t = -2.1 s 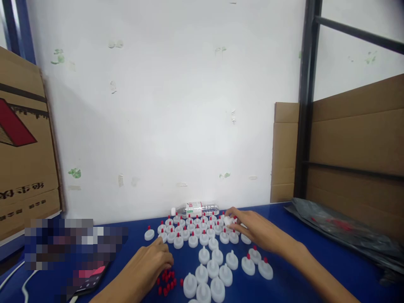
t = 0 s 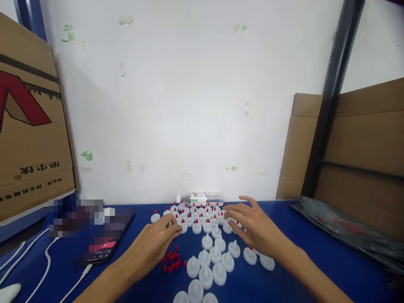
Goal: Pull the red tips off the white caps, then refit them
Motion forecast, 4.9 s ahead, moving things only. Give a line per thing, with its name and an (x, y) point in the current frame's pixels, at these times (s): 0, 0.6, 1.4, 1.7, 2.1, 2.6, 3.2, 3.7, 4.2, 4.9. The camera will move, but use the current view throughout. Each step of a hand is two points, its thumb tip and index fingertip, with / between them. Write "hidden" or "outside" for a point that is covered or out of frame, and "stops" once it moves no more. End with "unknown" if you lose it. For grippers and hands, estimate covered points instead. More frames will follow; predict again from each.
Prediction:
white plastic cap: (229, 224) (238, 232) (240, 239) stops
white plastic cap: (250, 256) (250, 256) (252, 255) (238, 215) (211, 273) (212, 247) (209, 255) (243, 217) (245, 233) (245, 238)
white plastic cap: (259, 246) (259, 246) (259, 246) (259, 246) (259, 246) (259, 246) (259, 246) (259, 246) (259, 246) (256, 238)
small red tip: (251, 248) (251, 248) (252, 246) (231, 211) (200, 274) (205, 254) hidden hidden hidden hidden
left hand: (175, 231)/(182, 232) (175, 228)/(179, 233) (169, 239)/(170, 250) (173, 230)/(172, 243) (207, 274)/(197, 267) (200, 251)/(191, 268) (198, 254)/(194, 270) (171, 219)/(172, 228) (171, 223)/(178, 223) (169, 236)/(172, 242)
right hand: (232, 219)/(225, 221) (237, 225)/(238, 230) (250, 257)/(250, 253) (232, 214)/(230, 216) (201, 277)/(199, 271) (208, 254)/(202, 250) (212, 249)/(201, 240) (235, 214)/(239, 216) (245, 230)/(244, 232) (257, 239)/(258, 237)

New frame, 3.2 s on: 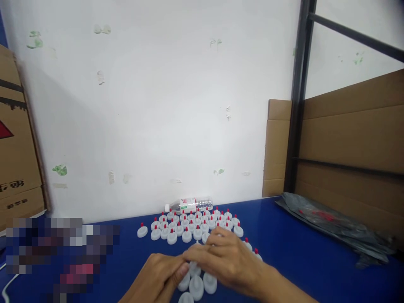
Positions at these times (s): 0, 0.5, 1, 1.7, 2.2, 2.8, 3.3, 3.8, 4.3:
white plastic cap: (196, 266) (230, 221) (234, 236) (233, 242) stops
white plastic cap: (247, 246) (247, 246) (247, 246) (244, 241) (198, 269) (193, 267) (227, 219) (224, 240) (228, 248)
small red tip: (247, 240) hidden hidden (244, 234) (189, 272) hidden hidden hidden hidden
left hand: (185, 267)/(182, 285) (158, 232)/(159, 242) (158, 237)/(166, 235) (157, 251)/(160, 257) (192, 283)/(188, 268) (184, 259)/(177, 283) (159, 238)/(163, 245) (154, 247)/(155, 254) (158, 248)/(158, 261)
right hand: (199, 259)/(188, 251) (222, 218)/(226, 220) (234, 234)/(233, 236) (245, 242)/(246, 239) (197, 287)/(194, 261) (198, 264)/(190, 252) (220, 220)/(220, 218) (217, 232)/(218, 239) (231, 207)/(238, 223)

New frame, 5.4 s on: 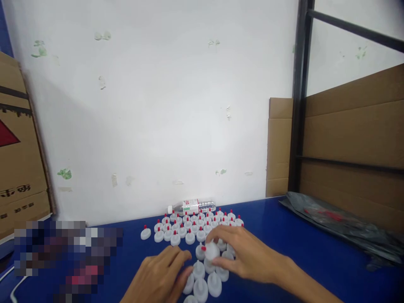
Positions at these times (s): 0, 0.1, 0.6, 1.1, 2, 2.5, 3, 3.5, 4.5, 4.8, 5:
white plastic cap: (211, 252) (205, 267) (206, 278) (209, 263) (228, 230) (232, 236) (240, 244) stops
white plastic cap: (242, 233) (242, 233) (242, 233) (242, 233) (242, 233) (242, 233) (242, 233) (242, 232) (205, 256) (198, 277) (197, 287)
small red tip: (203, 248) (196, 269) (190, 276) hidden hidden hidden hidden hidden hidden hidden hidden
small red tip: hidden (242, 225) (242, 225) (242, 225) hidden hidden hidden (243, 225) (198, 258) (189, 274) hidden
left hand: (188, 269)/(192, 262) (197, 280)/(194, 271) (196, 279)/(191, 280) (182, 265)/(177, 286) (161, 247)/(167, 253) (160, 250)/(167, 253) (164, 250)/(166, 261) (161, 241)/(162, 261) (190, 273)/(194, 252) (192, 277)/(190, 282) (186, 280)/(186, 295)
right hand: (214, 264)/(207, 248) (210, 282)/(199, 261) (206, 298)/(196, 272) (212, 273)/(203, 258) (227, 233)/(224, 233) (230, 235)/(226, 237) (234, 214)/(238, 225) (243, 227)/(245, 229) (206, 266)/(204, 251) (197, 298)/(196, 272) outside/(194, 274)

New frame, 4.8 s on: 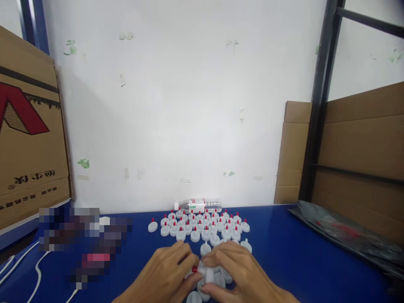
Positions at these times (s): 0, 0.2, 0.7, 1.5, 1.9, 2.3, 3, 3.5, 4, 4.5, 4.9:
white plastic cap: (206, 274) (205, 283) (245, 206) (251, 242) stops
white plastic cap: (245, 227) (245, 227) (245, 227) (245, 227) (245, 227) (240, 214) (206, 272) (205, 262) (250, 218) (246, 229) (246, 229)
small red tip: (246, 221) (246, 221) hidden hidden hidden (233, 213) (215, 232) (194, 252) hidden hidden hidden
left hand: (198, 273)/(195, 278) (192, 274)/(191, 289) (175, 238)/(171, 254) (172, 237)/(176, 240) (164, 241)/(167, 247) (163, 242)/(167, 249) (196, 264)/(196, 266) (199, 254)/(187, 276) (173, 229)/(175, 236) (167, 235)/(172, 240) (165, 238)/(170, 242)
right hand: (202, 293)/(202, 269) outside/(200, 270) (244, 207)/(239, 203) (242, 219)/(247, 228) (237, 221)/(242, 236) (237, 213)/(233, 210) (202, 282)/(199, 270) (209, 256)/(195, 251) (249, 215)/(249, 218) (241, 209)/(239, 218) (240, 208)/(237, 215)

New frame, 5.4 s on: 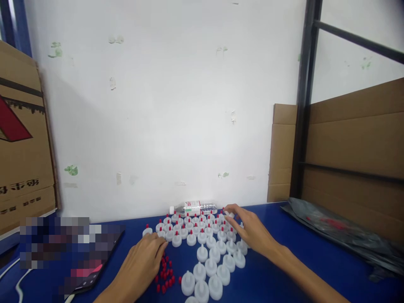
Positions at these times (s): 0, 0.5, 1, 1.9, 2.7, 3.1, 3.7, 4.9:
white plastic cap: (229, 215) (201, 283) (226, 219) (239, 221) hidden hidden (237, 223) (237, 223)
white plastic cap: hidden hidden hidden (233, 229) (233, 226) (233, 223) (216, 250) (237, 221)
small red tip: hidden hidden hidden hidden (232, 229) (223, 232) (206, 239) hidden
left hand: (163, 241)/(167, 249) (193, 271)/(191, 284) (165, 231)/(163, 252) unknown
right hand: (228, 219)/(225, 213) (201, 296)/(194, 274) (226, 225)/(222, 212) (239, 213)/(239, 219) (229, 221)/(236, 234) (230, 216)/(233, 226) (215, 254)/(209, 250) (234, 216)/(227, 215)

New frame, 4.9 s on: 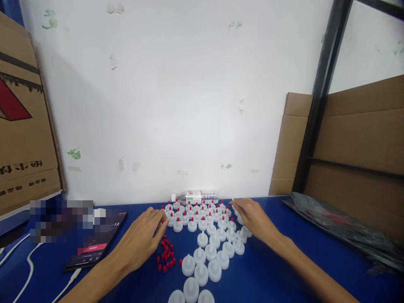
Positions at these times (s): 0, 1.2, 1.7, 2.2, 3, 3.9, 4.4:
white plastic cap: (237, 211) hidden hidden hidden (235, 219) stops
white plastic cap: hidden (231, 226) (231, 226) (231, 223) (210, 253) (207, 254) (244, 193)
small red tip: hidden (232, 220) (232, 220) (232, 216) (202, 253) hidden hidden
left hand: (167, 219)/(165, 229) (157, 231)/(162, 231) (163, 232)/(164, 236) (161, 226)/(162, 238) (197, 256)/(199, 251) (194, 253)/(195, 260) (164, 213)/(159, 230)
right hand: (235, 206)/(228, 205) (232, 212)/(231, 216) (233, 210)/(231, 212) (233, 216)/(231, 219) (207, 253)/(198, 249) (204, 261)/(201, 247) (240, 198)/(240, 191)

